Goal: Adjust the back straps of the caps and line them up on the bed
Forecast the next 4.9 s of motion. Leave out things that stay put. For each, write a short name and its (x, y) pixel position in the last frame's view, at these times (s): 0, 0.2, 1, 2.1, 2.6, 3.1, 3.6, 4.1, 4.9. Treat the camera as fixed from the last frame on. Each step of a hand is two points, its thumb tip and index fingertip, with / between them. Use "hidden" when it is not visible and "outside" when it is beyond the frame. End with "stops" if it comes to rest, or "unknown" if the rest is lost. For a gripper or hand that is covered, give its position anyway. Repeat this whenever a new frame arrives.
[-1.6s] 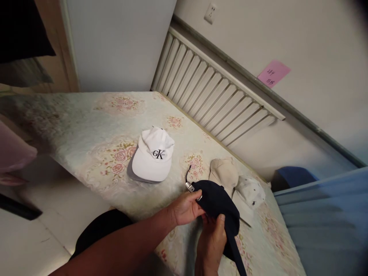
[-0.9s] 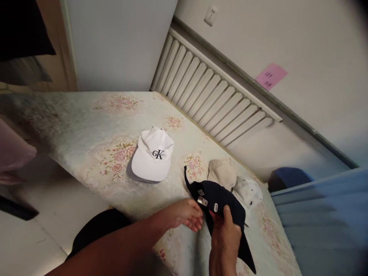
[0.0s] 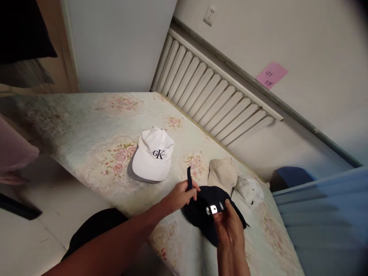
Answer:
left hand: (196, 191)/(199, 191) (200, 203)/(203, 194) (203, 200)/(202, 199) (197, 190)/(196, 194) (197, 189)/(198, 190) (201, 200)/(200, 204) stops
right hand: (223, 198)/(223, 196) (217, 194)/(218, 194) (216, 199)/(217, 204) (210, 200)/(210, 204) (208, 201)/(209, 205) (211, 199)/(212, 202) (212, 198)/(212, 201) (211, 199)/(211, 204) (208, 199)/(206, 204)

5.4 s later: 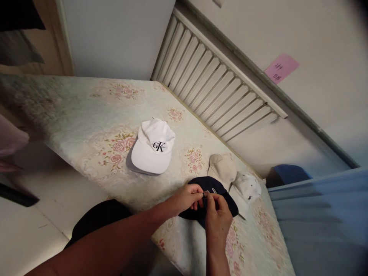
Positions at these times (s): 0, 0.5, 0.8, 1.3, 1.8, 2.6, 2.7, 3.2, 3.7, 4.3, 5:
right hand: (210, 195)/(207, 197) (211, 194)/(208, 198) (208, 194)/(207, 199) (208, 195)/(208, 196) (208, 194)/(210, 190) (204, 197)/(204, 191) (204, 197)/(205, 192) (206, 197)/(207, 192) (205, 198)/(206, 194) (207, 196)/(206, 196) (214, 193)/(216, 192)

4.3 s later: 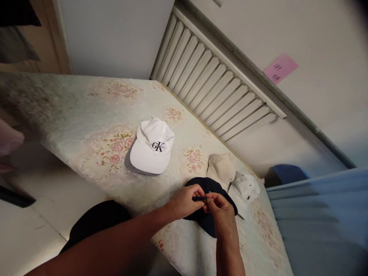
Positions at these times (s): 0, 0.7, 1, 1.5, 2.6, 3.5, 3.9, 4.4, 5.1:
navy baseball cap: (208, 202) (207, 202) (208, 201) (208, 200) (210, 198) (209, 200) (212, 203) (245, 228) outside
left hand: (202, 203)/(204, 198) (199, 200)/(201, 198) (199, 199)/(201, 197) (202, 198)/(201, 196) (198, 199)/(199, 194) (196, 201)/(198, 200) (188, 203)/(193, 200) (208, 250)/(209, 254) outside
right hand: (206, 196)/(205, 196) (214, 193)/(215, 192) (213, 198)/(213, 198) (210, 196)/(208, 200) (202, 196)/(203, 201) (211, 193)/(208, 198) (222, 189)/(219, 187) (281, 229)/(274, 223) outside

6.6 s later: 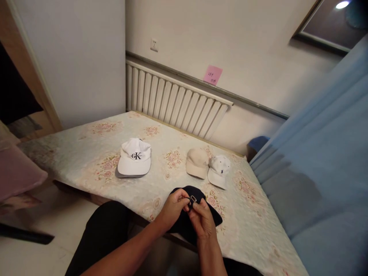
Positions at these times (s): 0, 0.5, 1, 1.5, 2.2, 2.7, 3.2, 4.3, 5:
left hand: (189, 200)/(189, 200) (190, 201)/(188, 200) (188, 201)/(186, 200) (186, 201)/(183, 200) (185, 199)/(181, 203) (181, 206)/(184, 206) (181, 204)/(182, 208) (181, 211)/(183, 211) (169, 209)/(172, 195)
right hand: (194, 203)/(195, 198) (193, 203)/(195, 198) (191, 203)/(195, 203) (188, 204)/(195, 205) (188, 204)/(193, 204) (188, 205)/(192, 202) (188, 204)/(192, 202) (185, 201)/(185, 209) (200, 192)/(203, 194)

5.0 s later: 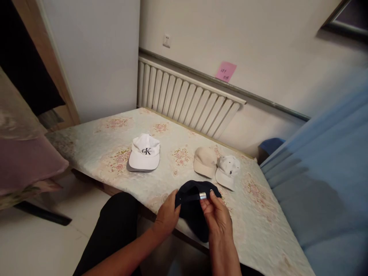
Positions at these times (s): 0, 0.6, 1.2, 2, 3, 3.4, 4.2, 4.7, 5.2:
navy baseball cap: (197, 205) (202, 200) (207, 199) (225, 223) (220, 232) (215, 222) (226, 218) stops
left hand: (178, 204)/(180, 191) (178, 194)/(184, 181) (183, 190)/(188, 185) (198, 202)/(203, 197) (199, 205)/(203, 201) (196, 201)/(200, 197) (213, 205)/(217, 196) (206, 216)/(209, 201) (201, 217)/(206, 208)
right hand: (209, 191)/(213, 192) (221, 191)/(221, 187) (235, 198)/(236, 193) (263, 226)/(263, 219) (258, 233)/(259, 228) (246, 223)/(247, 223) (233, 210)/(223, 207) (231, 213)/(227, 209) (238, 214)/(227, 207)

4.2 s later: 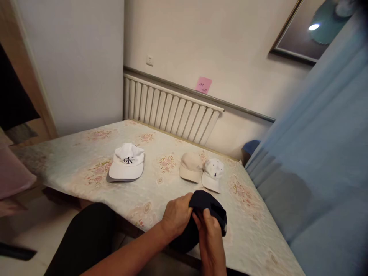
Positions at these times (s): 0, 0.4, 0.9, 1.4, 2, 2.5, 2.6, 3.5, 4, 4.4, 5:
navy baseball cap: (202, 216) (202, 218) (204, 218) (209, 216) (208, 222) (203, 220) (202, 222) (193, 225) (190, 223) (189, 224) (183, 221)
left hand: (191, 206)/(195, 196) (186, 219)/(189, 203) (181, 220)/(187, 211) unknown
right hand: (207, 206)/(200, 205) (206, 210)/(203, 207) (211, 209)/(204, 206) (210, 210)/(205, 209) (224, 216)/(217, 209) (225, 218)/(215, 214) (223, 219)/(219, 216) (218, 221)/(213, 216) (217, 221)/(210, 218) (215, 218)/(204, 215) (205, 216)/(194, 216)

